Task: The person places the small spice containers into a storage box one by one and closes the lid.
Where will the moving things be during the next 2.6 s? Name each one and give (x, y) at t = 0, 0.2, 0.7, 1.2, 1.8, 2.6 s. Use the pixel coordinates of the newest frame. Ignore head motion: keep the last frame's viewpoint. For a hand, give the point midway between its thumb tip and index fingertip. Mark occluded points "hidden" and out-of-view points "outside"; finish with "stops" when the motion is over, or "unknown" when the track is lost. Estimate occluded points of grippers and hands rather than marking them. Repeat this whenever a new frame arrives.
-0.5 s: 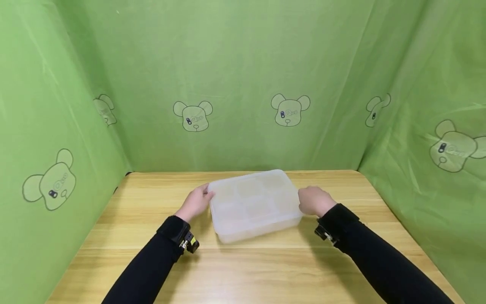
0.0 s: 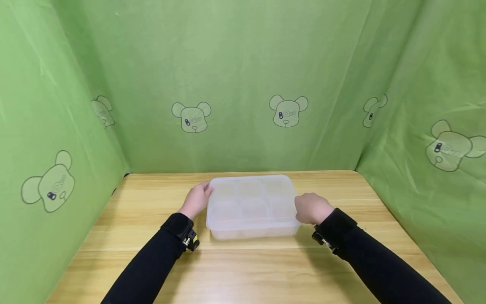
left hand: (224, 184) (224, 184) (221, 185) (221, 194) stops
right hand: (313, 212) (314, 215) (312, 209) (306, 192) stops

